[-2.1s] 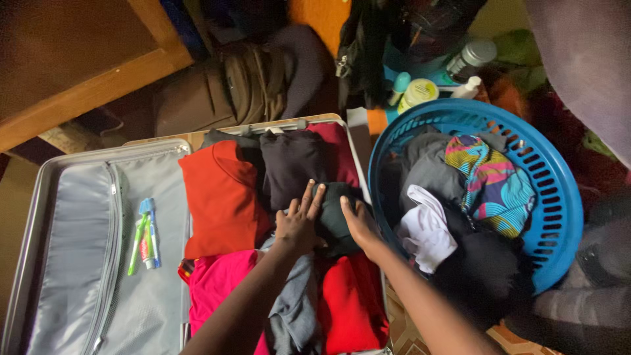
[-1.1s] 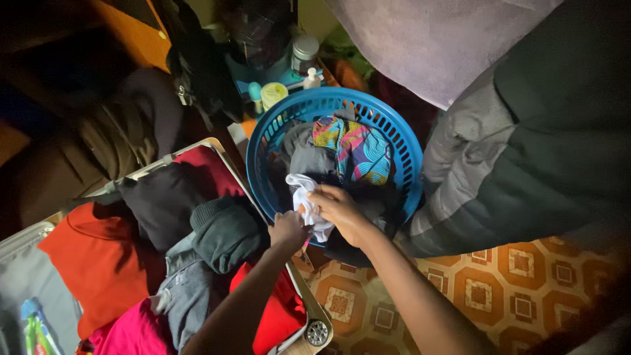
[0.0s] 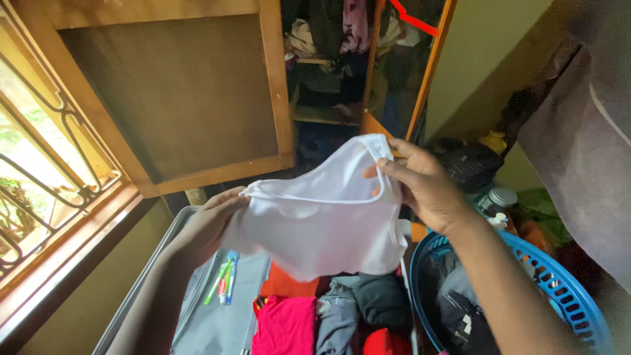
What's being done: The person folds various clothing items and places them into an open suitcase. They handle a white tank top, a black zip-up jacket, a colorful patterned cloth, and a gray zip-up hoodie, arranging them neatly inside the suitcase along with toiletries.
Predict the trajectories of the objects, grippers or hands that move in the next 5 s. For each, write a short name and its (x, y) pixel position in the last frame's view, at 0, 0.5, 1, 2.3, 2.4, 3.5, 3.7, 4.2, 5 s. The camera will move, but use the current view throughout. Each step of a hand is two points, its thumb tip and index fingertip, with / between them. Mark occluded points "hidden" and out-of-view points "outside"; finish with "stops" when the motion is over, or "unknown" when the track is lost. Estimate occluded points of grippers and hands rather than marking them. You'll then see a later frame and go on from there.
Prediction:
white tank top: (317, 217) (325, 277) (329, 272) (324, 269) (325, 270) (333, 307) (333, 290) (340, 253) (342, 275)
left hand: (244, 195)/(258, 193) (265, 250)/(264, 255) (265, 265)/(275, 264) (264, 225)/(267, 221) (266, 227)/(268, 225) (303, 289)/(304, 271) (299, 275)/(297, 263) (295, 285)/(298, 277) (309, 277)/(308, 259)
right hand: (382, 162)/(372, 146) (371, 207)/(369, 202) outside/(350, 336) (392, 225)/(391, 226) (388, 227)/(389, 230) (365, 288)/(366, 277) (369, 271)/(367, 270) (387, 282)/(385, 276) (380, 268)/(387, 265)

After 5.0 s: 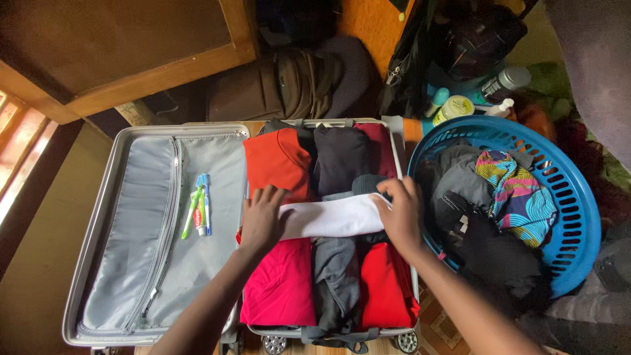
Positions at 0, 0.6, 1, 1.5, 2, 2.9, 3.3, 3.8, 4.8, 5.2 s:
white tank top: (330, 217) (334, 217) (308, 197) (314, 185) (318, 184) (318, 178) (321, 173) (322, 210) stops
black zip-up garment: (495, 256) (495, 256) (495, 256) (495, 256) (495, 256) (495, 256) (495, 256) (495, 256) (554, 195) (361, 185)
left hand: (293, 218)/(291, 198) (336, 237)/(329, 207) (295, 182)/(309, 187) (305, 168)/(312, 163) (315, 201)/(322, 201) (309, 210)/(308, 187) (318, 212)/(317, 181) (394, 214)/(395, 211) (487, 187)/(510, 220) (311, 121)/(337, 111)
right hand: (372, 202)/(380, 198) (345, 211)/(346, 217) (331, 172)/(317, 173) (328, 157)/(322, 154) (334, 197)/(334, 203) (317, 201)/(317, 172) (322, 205)/(318, 176) (433, 231)/(434, 223) (587, 185)/(598, 165) (393, 219)/(375, 195)

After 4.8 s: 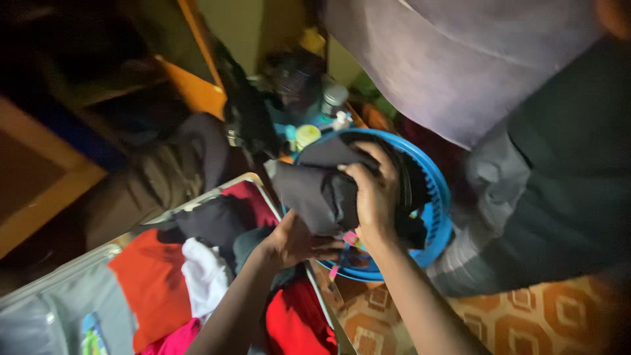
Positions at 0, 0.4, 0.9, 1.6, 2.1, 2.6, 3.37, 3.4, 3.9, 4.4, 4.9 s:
black zip-up garment: (333, 187) (112, 278) outside outside outside outside outside outside hidden hidden (145, 234)
left hand: (308, 197)/(343, 213) (74, 230)/(109, 205) (65, 318)/(71, 276) (83, 297)/(98, 297) (62, 333)/(55, 330) (57, 328)/(61, 327) unknown
right hand: (346, 170)/(349, 151) (156, 293)/(130, 279) (97, 303)/(93, 250) (163, 318)/(127, 281) (176, 261)/(188, 242) (188, 266)/(182, 253) unknown

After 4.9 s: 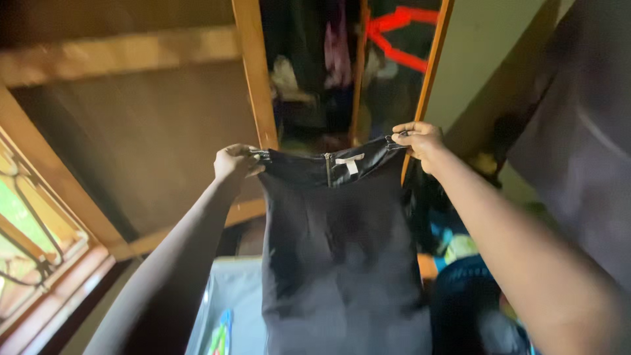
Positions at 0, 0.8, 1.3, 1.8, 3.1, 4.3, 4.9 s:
black zip-up garment: (343, 261) outside outside outside (336, 328) outside outside
left hand: (254, 158)/(255, 154) outside (288, 319)/(273, 304) (282, 317)/(279, 302) (271, 253)/(272, 250) outside (278, 351)/(269, 322)
right hand: (395, 139)/(396, 131) outside (384, 306)/(385, 280) (385, 318)/(385, 292) (391, 248)/(394, 244) outside (395, 342)/(386, 302)

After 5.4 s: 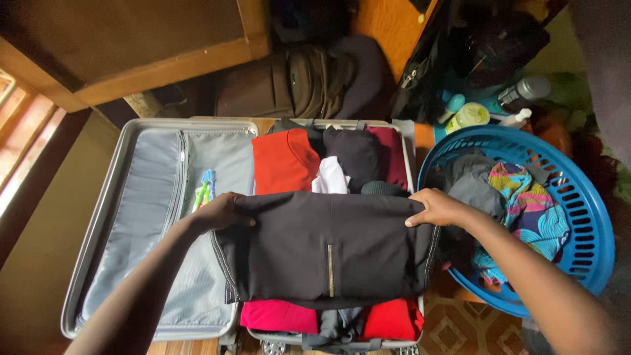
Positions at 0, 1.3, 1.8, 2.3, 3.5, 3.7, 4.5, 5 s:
black zip-up garment: (327, 247) (333, 236) (335, 232) (334, 235) (324, 239) (332, 233) (342, 226) (326, 231)
left hand: (252, 224)/(255, 211) (304, 213)/(301, 194) (282, 237)/(279, 206) (287, 205)/(277, 194) (317, 234)/(325, 225) (323, 215)/(334, 197) (325, 183)/(327, 187) (324, 191)/(312, 182)
right hand: (409, 225)/(404, 209) (347, 215)/(346, 194) (370, 238)/(372, 204) (387, 221)/(394, 194) (378, 230)/(373, 205) (373, 219)/(360, 197) (373, 218)/(355, 242) (344, 258)/(349, 251)

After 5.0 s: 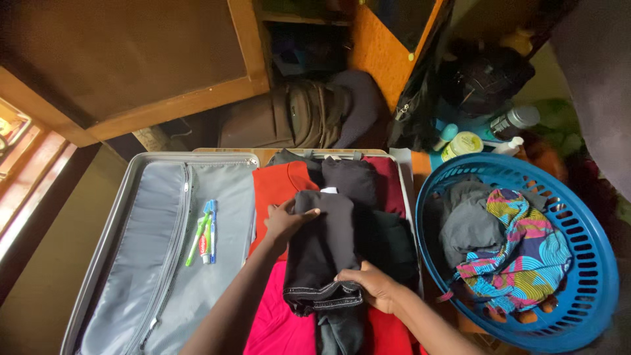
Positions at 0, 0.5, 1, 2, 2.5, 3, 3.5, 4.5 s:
black zip-up garment: (321, 248) (304, 203) (293, 211) (367, 205) (357, 203) stops
left hand: (319, 208)/(308, 199) (287, 180)/(282, 153) (275, 193)/(275, 167) (361, 194)/(336, 173) (334, 214)/(329, 197) (357, 184)/(354, 161) (354, 181)/(351, 158) (479, 286)/(488, 274)
right hand: (340, 276)/(345, 269) (323, 226)/(330, 223) (315, 238)/(326, 236) (352, 165)/(361, 139) (339, 177)/(349, 150) (360, 195)/(363, 168) (361, 204)/(360, 175) (488, 289)/(486, 289)

